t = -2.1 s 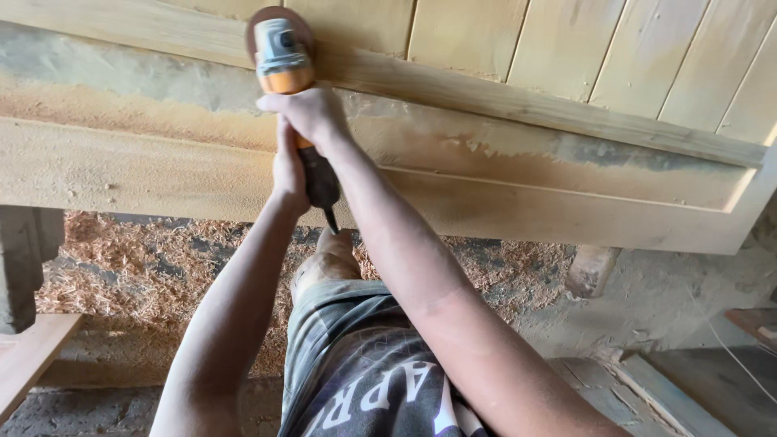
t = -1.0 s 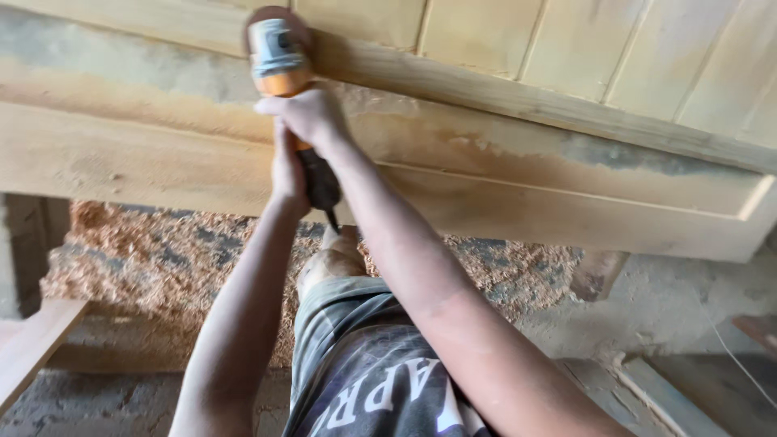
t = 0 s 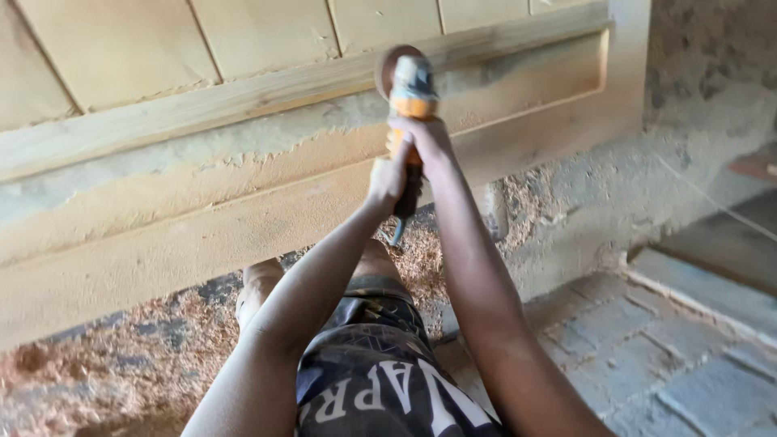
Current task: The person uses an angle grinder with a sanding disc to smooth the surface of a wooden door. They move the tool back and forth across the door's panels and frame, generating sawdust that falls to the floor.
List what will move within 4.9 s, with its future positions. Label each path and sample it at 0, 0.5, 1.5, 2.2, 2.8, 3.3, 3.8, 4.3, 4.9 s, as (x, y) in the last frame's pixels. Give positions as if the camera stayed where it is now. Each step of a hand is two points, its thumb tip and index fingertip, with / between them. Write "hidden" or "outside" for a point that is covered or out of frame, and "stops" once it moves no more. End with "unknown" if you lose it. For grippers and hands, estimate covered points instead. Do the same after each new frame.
orange angle grinder with sanding disc: (410, 125) (445, 148) (137, 170) (223, 165) (298, 164) (156, 157) (147, 188) (352, 156) (210, 134)
left hand: (406, 136)/(416, 169) (440, 177)/(413, 197) (150, 209)/(168, 212) (233, 204)/(242, 207) (292, 171)/(314, 196) (144, 172)/(197, 200) (134, 210)/(169, 200) (349, 163)/(356, 194) (200, 149)/(242, 173)
right hand: (393, 122)/(395, 119) (439, 143)/(429, 139) (112, 165)/(120, 153) (202, 160)/(210, 150) (273, 158)/(280, 153) (107, 160)/(118, 155) (106, 203)/(117, 183) (338, 150)/(338, 146) (180, 140)/(184, 138)

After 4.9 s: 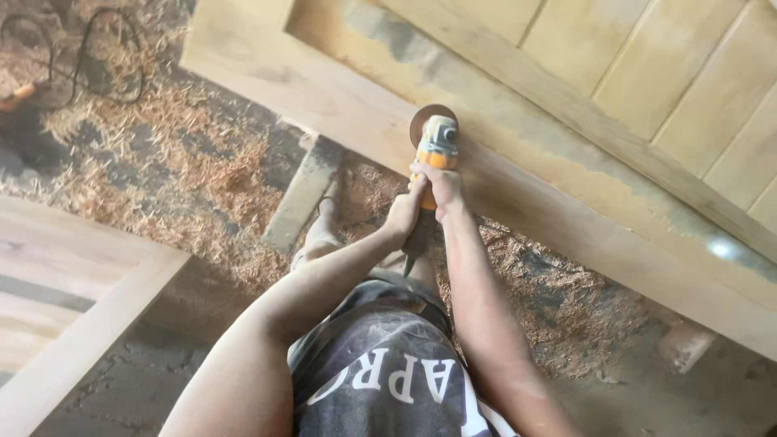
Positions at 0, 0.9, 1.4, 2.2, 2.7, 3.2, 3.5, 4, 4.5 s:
orange angle grinder with sanding disc: (432, 170) (319, 162) (425, 218) (561, 322) (509, 262) (390, 198) (429, 210) (492, 224) (406, 191)
left hand: (419, 178)/(430, 204) (310, 184)/(332, 182) (405, 224)/(408, 233) (528, 361)/(506, 353) (493, 307)/(489, 299) (374, 213)/(391, 217) (411, 216)/(429, 226) (478, 223)/(480, 250) (386, 198)/(399, 197)
right hand: (414, 168)/(415, 165) (309, 183)/(315, 173) (429, 223)/(428, 213) (559, 319)/(557, 311) (502, 259)/(507, 247) (377, 207)/(380, 194) (416, 211)/(420, 203) (485, 215)/(486, 210) (393, 191)/(396, 185)

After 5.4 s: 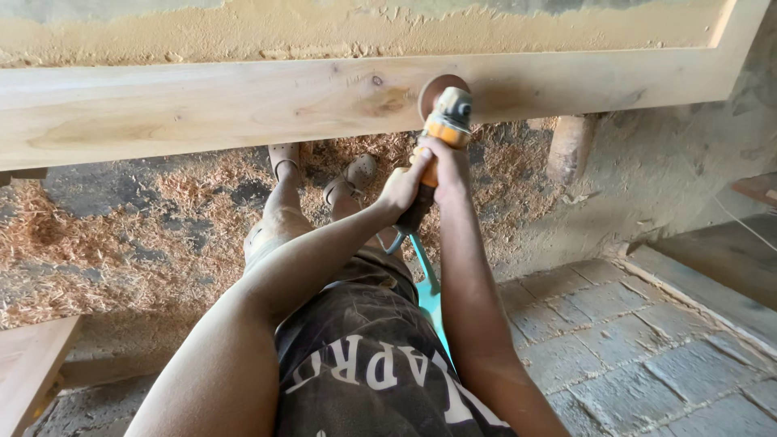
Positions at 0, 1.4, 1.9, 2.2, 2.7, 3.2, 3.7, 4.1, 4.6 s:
orange angle grinder with sanding disc: (437, 149) (407, 167) (523, 256) (517, 316) (485, 319) (468, 342) (473, 323) stops
left hand: (423, 152)/(430, 189) (390, 174)/(409, 200) (494, 306)/(484, 295) (488, 348)/(479, 326) (459, 337)/(450, 333) (439, 341)/(443, 328) (448, 316)/(462, 304) (441, 318)/(460, 305) (430, 303)/(434, 277)
right hand: (423, 140)/(426, 136) (390, 165)/(392, 157) (524, 251)/(517, 243) (509, 312)/(506, 302) (487, 321)/(482, 307) (445, 351)/(433, 338) (424, 375)/(410, 364) (430, 363)/(416, 354) (438, 339)/(426, 333)

